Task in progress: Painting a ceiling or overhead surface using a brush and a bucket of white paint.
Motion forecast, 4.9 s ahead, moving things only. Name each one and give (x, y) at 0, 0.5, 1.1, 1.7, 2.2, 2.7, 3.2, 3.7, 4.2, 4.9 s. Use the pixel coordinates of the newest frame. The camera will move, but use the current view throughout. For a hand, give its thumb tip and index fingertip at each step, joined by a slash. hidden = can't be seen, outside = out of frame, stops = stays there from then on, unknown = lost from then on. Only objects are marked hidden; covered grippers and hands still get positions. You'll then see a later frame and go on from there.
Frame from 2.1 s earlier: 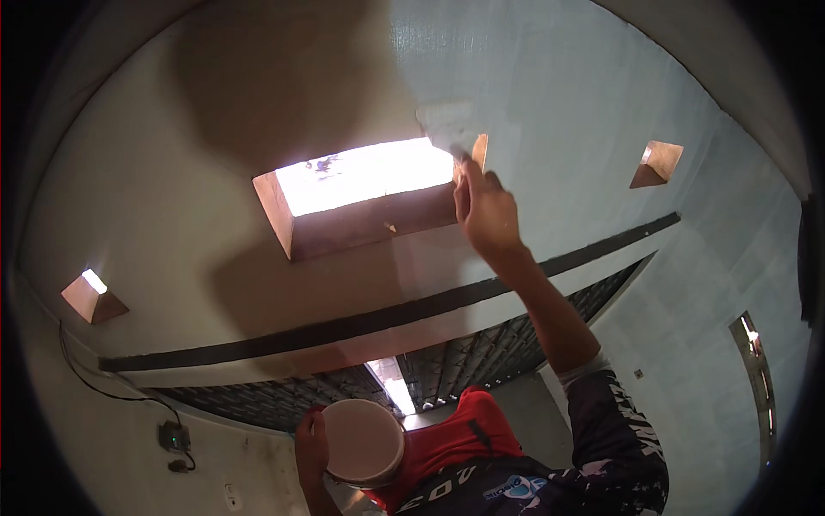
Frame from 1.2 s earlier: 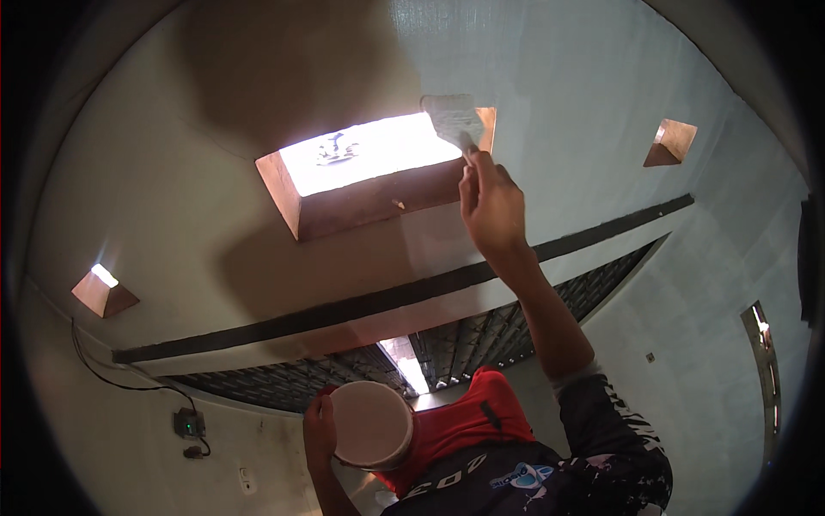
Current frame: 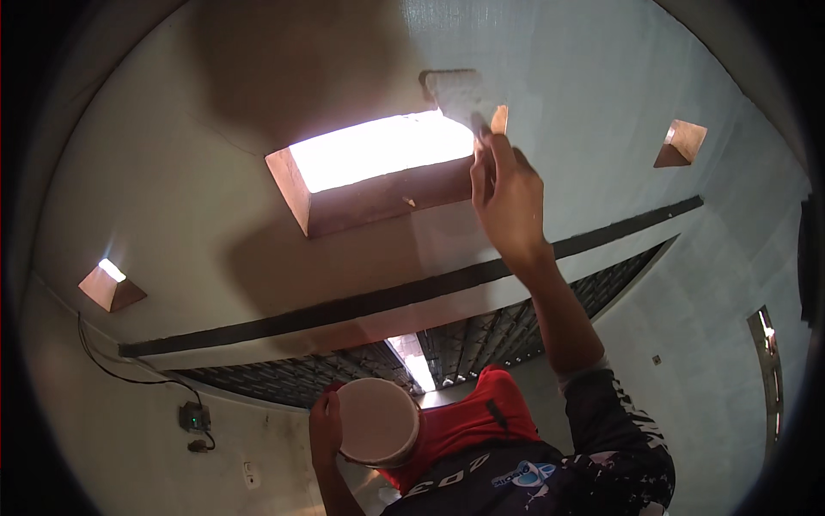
paint brush: (467, 108) (477, 183) (452, 191) (470, 201) (432, 284) (406, 263) (401, 246) (409, 285) (405, 271) (406, 264)
right hand: (480, 158)/(480, 130) (501, 202)/(501, 205) (485, 210)/(484, 227) (500, 224)/(495, 234) (449, 284)/(449, 288) (408, 240)/(413, 243) (404, 205)/(402, 214) (419, 269)/(422, 276) (410, 249)/(413, 255) (417, 253)/(419, 260)

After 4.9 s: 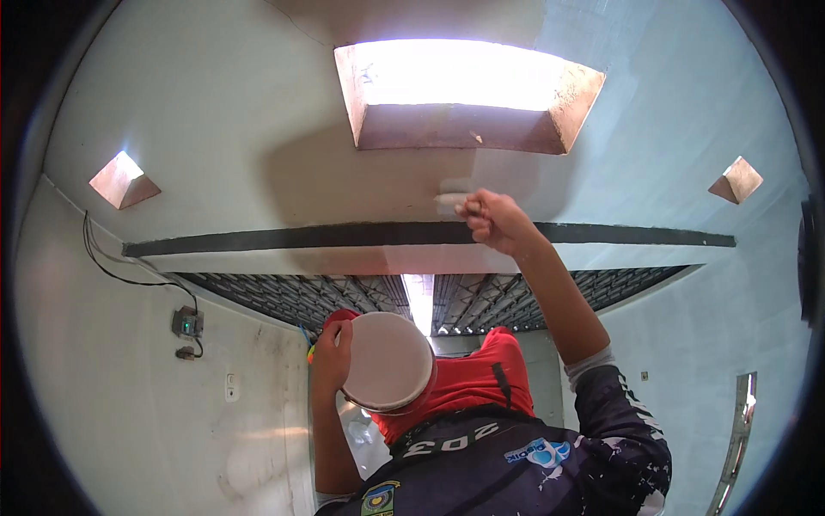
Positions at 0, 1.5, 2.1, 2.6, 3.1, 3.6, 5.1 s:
paint brush: (456, 201) (428, 178) (413, 217) (405, 202) (399, 186) (420, 216) (361, 181)
right hand: (471, 193)/(471, 200) (451, 160)/(449, 151) (424, 200)/(429, 193) (416, 186)/(419, 182) (410, 158)/(417, 154) (457, 201)/(459, 209) (366, 150)/(364, 157)

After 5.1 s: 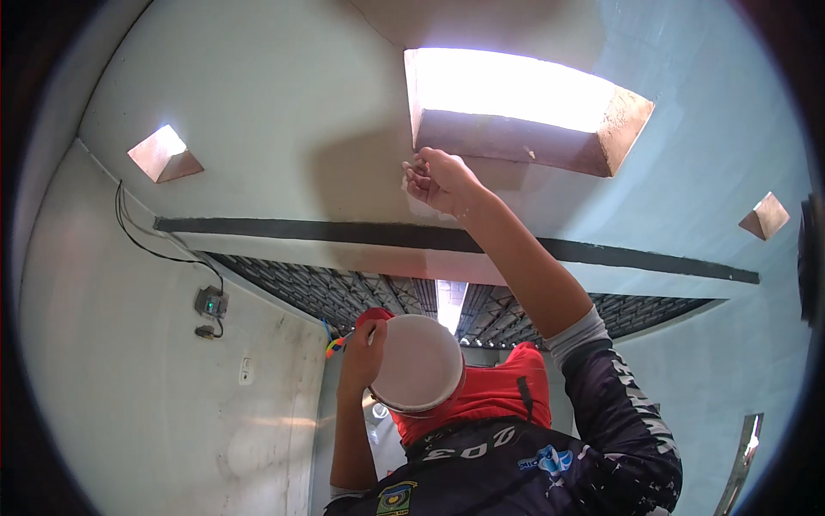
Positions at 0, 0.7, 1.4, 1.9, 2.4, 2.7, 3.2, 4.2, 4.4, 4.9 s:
paint brush: (412, 183) (437, 248) (423, 195) (442, 239) (453, 192) (461, 239) (480, 183) (494, 167) (489, 215) (522, 189)
right hand: (420, 153)/(418, 160) (437, 260)/(435, 261) (419, 223)/(416, 229) (440, 246)/(435, 253) (452, 215)/(449, 225) (461, 249)/(459, 257) (482, 202)/(478, 217) (500, 191)/(496, 205) (497, 233)/(493, 246) (525, 199)/(524, 210)

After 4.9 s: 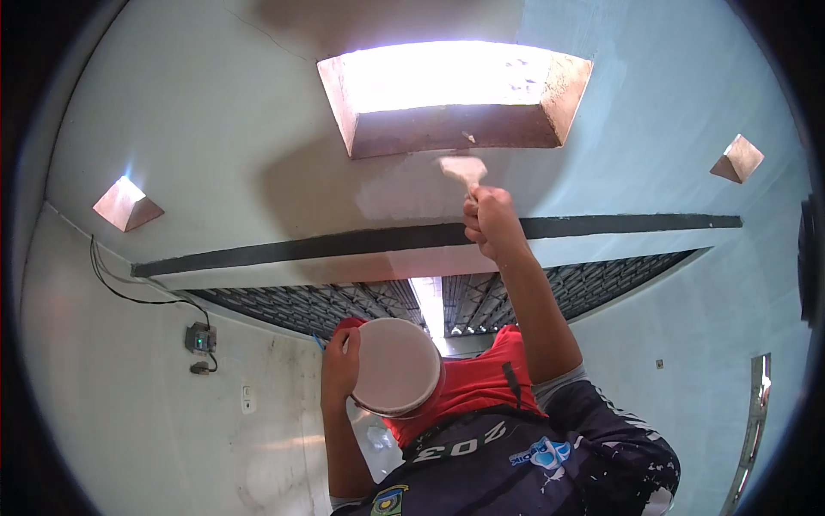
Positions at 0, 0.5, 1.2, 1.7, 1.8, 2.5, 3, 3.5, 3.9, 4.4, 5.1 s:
paint brush: (468, 175) (472, 206) (457, 200) (474, 175) (477, 184) (467, 232) (470, 219) (483, 236) (464, 239) (459, 227) (453, 243)
right hand: (473, 184)/(473, 196) (479, 216)/(475, 228) (470, 215)/(466, 228) (481, 195)/(478, 208) (486, 207)/(482, 220) (469, 236)/(472, 244) (472, 231)/(470, 240) (491, 251)/(488, 263) (464, 247)/(465, 254) (458, 235)/(460, 241) (451, 254)/(453, 259)

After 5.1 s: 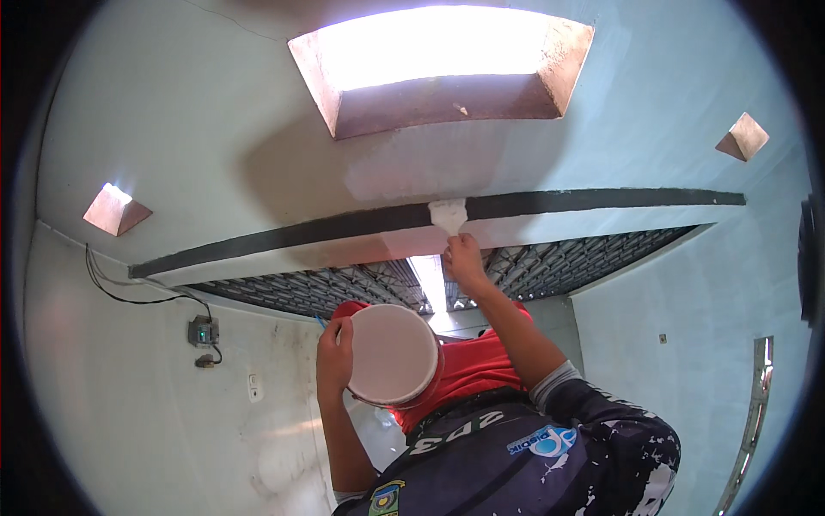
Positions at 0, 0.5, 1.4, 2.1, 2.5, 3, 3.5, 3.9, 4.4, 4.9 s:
paint brush: (450, 221) (435, 218) (425, 216) (421, 221) (408, 221) (408, 227) (401, 223) (407, 216) (394, 221) (389, 216)
right hand: (448, 232)/(450, 236) (429, 231)/(432, 236) (423, 227)/(423, 229) (415, 232)/(417, 234) (403, 232)/(404, 235) (402, 236)/(402, 242) (397, 233)/(397, 238) (402, 228)/(402, 233) (391, 232)/(391, 237) (382, 232)/(382, 237)

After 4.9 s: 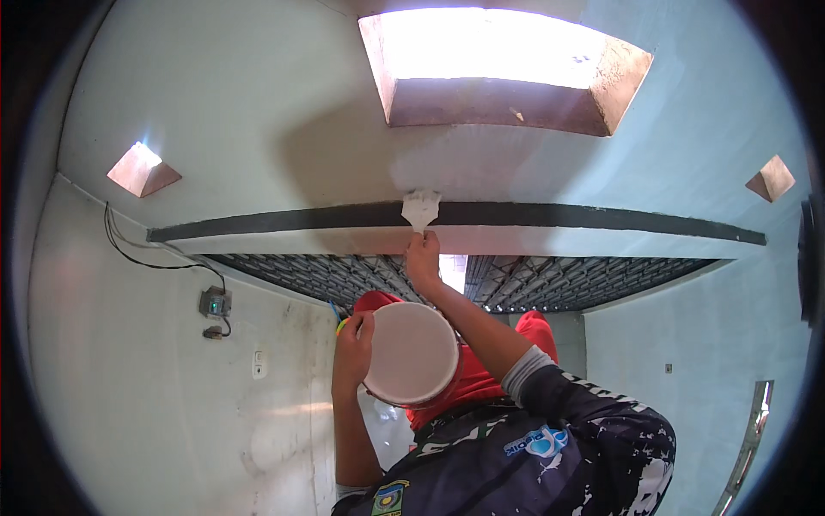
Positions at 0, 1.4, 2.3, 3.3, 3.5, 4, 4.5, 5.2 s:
paint brush: (420, 214) (429, 220) (407, 219) (402, 216) (397, 216) (395, 182) (396, 171) (409, 215)
paint bucket: (410, 355) (398, 366) (401, 365) (401, 364) (400, 365) (401, 365) stops
left hand: (367, 314)/(371, 317) (351, 327)/(363, 325) (356, 327)/(365, 327) (356, 327)/(365, 327) (355, 328)/(364, 328) (357, 326)/(367, 327) (358, 323)/(366, 324) (362, 320)/(369, 321)
right hand: (412, 229)/(410, 234) (424, 229)/(421, 235) (402, 232)/(402, 235) (397, 231)/(396, 233) (394, 234)/(391, 237) (389, 199)/(385, 203) (389, 176)/(385, 186) (420, 229)/(421, 238)

